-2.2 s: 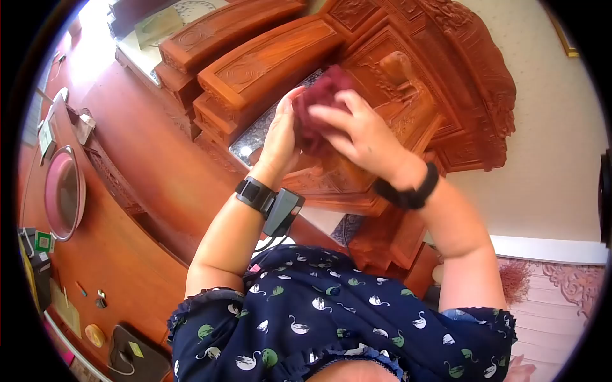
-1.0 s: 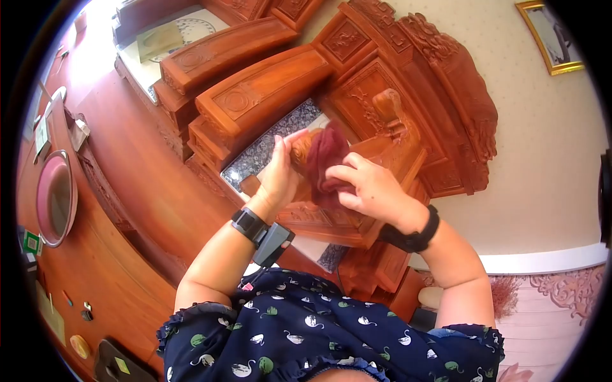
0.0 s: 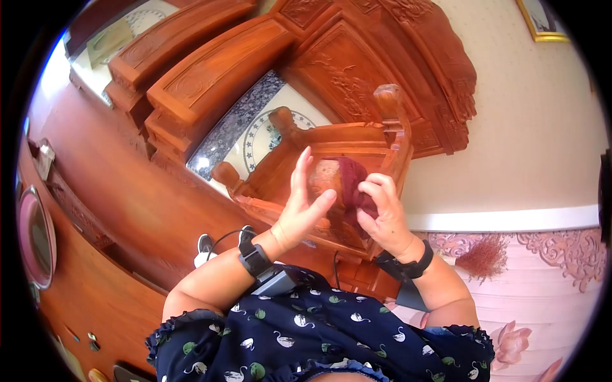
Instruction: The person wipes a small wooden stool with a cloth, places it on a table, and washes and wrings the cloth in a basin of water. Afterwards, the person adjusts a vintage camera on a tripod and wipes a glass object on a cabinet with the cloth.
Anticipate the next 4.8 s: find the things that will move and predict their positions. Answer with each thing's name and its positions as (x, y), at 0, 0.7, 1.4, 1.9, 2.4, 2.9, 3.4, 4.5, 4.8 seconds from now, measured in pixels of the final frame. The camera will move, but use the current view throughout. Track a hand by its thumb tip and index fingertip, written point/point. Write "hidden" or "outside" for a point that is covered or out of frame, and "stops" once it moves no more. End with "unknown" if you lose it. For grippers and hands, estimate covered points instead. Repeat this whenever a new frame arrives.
small carved wooden stool: (320, 177) (353, 151) (376, 136) (380, 136) (382, 130) (372, 136) (367, 137) (376, 133) (375, 128)
maroon cloth: (355, 186) (384, 159) (372, 152) (399, 109) (381, 135) (409, 112) (399, 107) (409, 115) (404, 110)
left hand: (334, 196)/(307, 151) (281, 132)/(276, 118) (310, 130)/(322, 102) (356, 161)/(341, 139) (356, 157)/(339, 146) (352, 154)/(332, 148) (348, 152)/(327, 149) (345, 157)/(337, 138) (364, 182)/(347, 138)
right hand: (360, 212)/(361, 188) (391, 179)/(390, 162) (346, 204)/(348, 178) (396, 105)/(396, 99) (376, 163)/(372, 157) (394, 126)/(396, 122) (397, 114)/(394, 110) (413, 102)/(422, 94) (403, 115)/(402, 98)

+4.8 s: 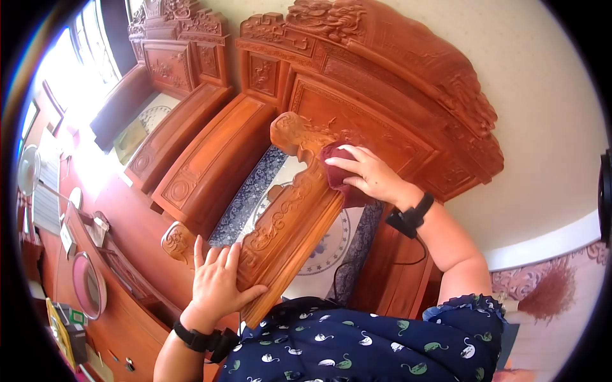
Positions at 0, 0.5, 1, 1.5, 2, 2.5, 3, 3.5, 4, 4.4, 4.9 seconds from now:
small carved wooden stool: (282, 220) (287, 214) (276, 223) (266, 233) (268, 222) (272, 225) (275, 227) (263, 235) (278, 225) (282, 223) (313, 250)
maroon cloth: (341, 172) (288, 131) (274, 138) (272, 133) (272, 129) (292, 127) (314, 158) (266, 130) (375, 138) (355, 175) (401, 196)
left hand: (264, 287)/(237, 244) (266, 285)/(235, 243) (257, 279)/(229, 243) (259, 281)/(231, 247) (258, 281)/(230, 246) (257, 280)/(229, 246) (260, 280)/(232, 245) (258, 280)/(231, 245) (256, 277)/(233, 247) (262, 259)/(236, 250) (306, 289)/(272, 278)
right hand: (345, 179)/(331, 158) (278, 119)/(273, 105) (284, 144)/(268, 142) (291, 172)/(291, 172) (279, 130)/(261, 126) (297, 123)/(279, 114) (329, 161)/(313, 157) (281, 164)/(278, 165) (380, 129)/(370, 114) (358, 155)/(348, 150) (415, 189)/(403, 182)

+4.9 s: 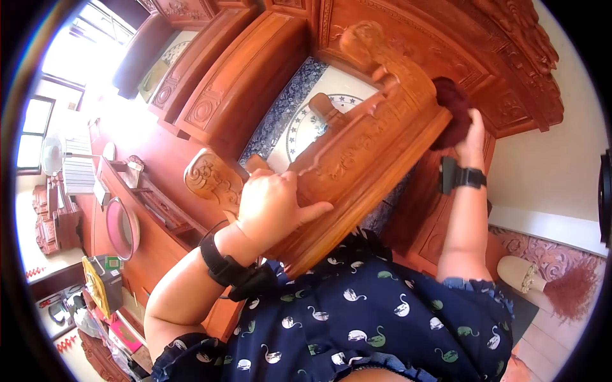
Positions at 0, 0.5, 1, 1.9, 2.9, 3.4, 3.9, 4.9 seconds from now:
small carved wooden stool: (339, 162) (343, 167) (322, 178) (302, 179) (268, 230) (287, 257) (279, 216) (277, 197)
maroon cloth: (451, 113) (457, 152) (453, 170) (451, 182) (400, 257) (351, 272) (304, 273) (270, 167)
left hand: (325, 209)/(285, 193) (317, 217)/(289, 197) (284, 223)/(255, 205) (259, 231)/(241, 202) (210, 254)/(202, 221) (263, 264)/(247, 218) (227, 216)/(230, 232) (210, 185)/(211, 211)
right hand: (468, 107)/(455, 97) (464, 155)/(451, 144) (462, 174)/(448, 159) (469, 179)/(450, 154) (419, 271)/(405, 245) (361, 286)/(364, 246) (318, 293)/(308, 288) (276, 190)/(261, 157)

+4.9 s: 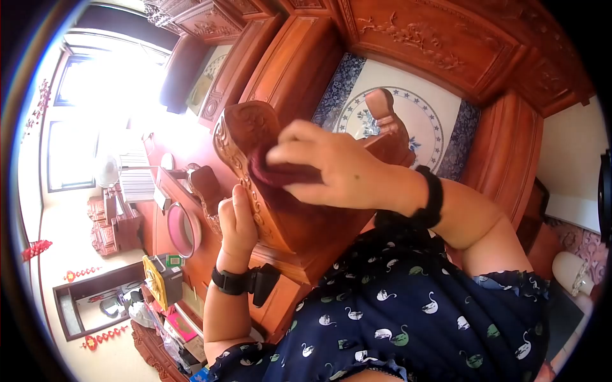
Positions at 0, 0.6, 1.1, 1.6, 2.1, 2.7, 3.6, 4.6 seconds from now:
small carved wooden stool: (306, 196) (303, 202) (314, 178) (327, 160) (301, 175) (310, 157) (307, 161) (312, 154)
maroon cloth: (282, 172) (288, 175) (394, 150) (334, 158) (380, 127) (260, 144) (373, 96) (360, 84)
left hand: (241, 190)/(248, 211) (244, 181)/(239, 161) (214, 162)/(232, 172) (234, 170)/(224, 148) (203, 181)/(191, 165) (204, 162)/(211, 150) (222, 181)/(194, 157) (225, 164)/(201, 149)
right hand: (290, 191)/(273, 164) (314, 197)/(290, 172) (394, 152)/(392, 135) (312, 203)/(298, 189) (379, 151)/(373, 136) (250, 211)/(230, 192) (376, 99)/(374, 88) (365, 113)/(363, 113)

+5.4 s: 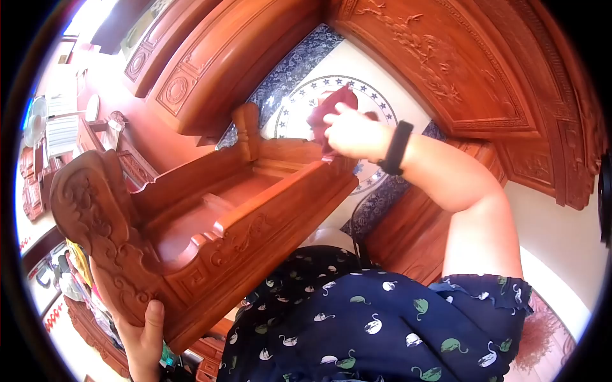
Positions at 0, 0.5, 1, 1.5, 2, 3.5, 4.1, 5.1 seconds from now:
small carved wooden stool: (220, 220) (205, 225) (198, 230) (204, 237) (221, 248) (219, 270) (203, 294) (201, 294)
maroon cloth: (331, 115) (327, 119) (324, 119) (319, 138) (351, 147) (261, 246) (194, 214) (215, 244)
left hand: (150, 302)/(98, 262) (138, 302)/(104, 272) (137, 299)/(99, 267) (143, 301)/(100, 268) (147, 305)/(106, 269) (149, 303)/(104, 263) (171, 323)/(110, 289) (176, 328)/(117, 293)
right hand: (341, 146)/(342, 146) (355, 148)/(352, 148) (330, 146)/(316, 142) (344, 170)/(328, 174) (363, 176)/(349, 175) (269, 283)/(256, 260) (221, 245)/(201, 241) (250, 252)/(233, 248)

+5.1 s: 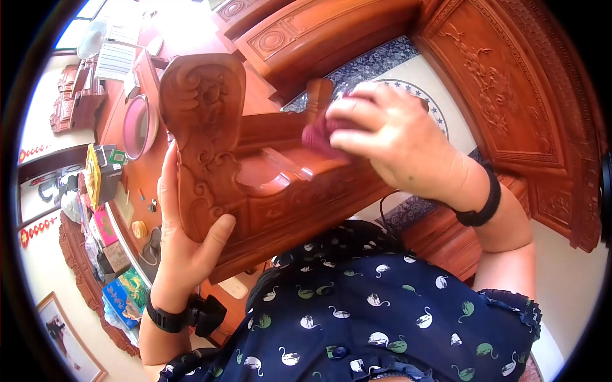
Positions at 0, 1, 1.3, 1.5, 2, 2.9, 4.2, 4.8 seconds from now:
small carved wooden stool: (282, 181) (273, 172) (285, 174) (283, 174) (293, 176) (333, 183) (366, 174) (344, 250)
maroon cloth: (330, 130) (281, 193) (269, 172) (285, 161) (292, 163) (389, 194) hidden hidden
left hand: (223, 217)/(174, 148) (223, 212)/(174, 140) (227, 213)/(178, 141) (225, 207)/(178, 138) (233, 203)/(182, 134) (324, 210)/(310, 97) (265, 110)/(277, 102) (254, 222)/(260, 204)
right hand: (361, 147)/(347, 138) (289, 202)/(263, 153) (274, 167)/(253, 136) (281, 136)/(252, 116) (299, 157)/(259, 125) (369, 232)/(398, 184) (449, 239)/(474, 225) (414, 286)/(422, 278)

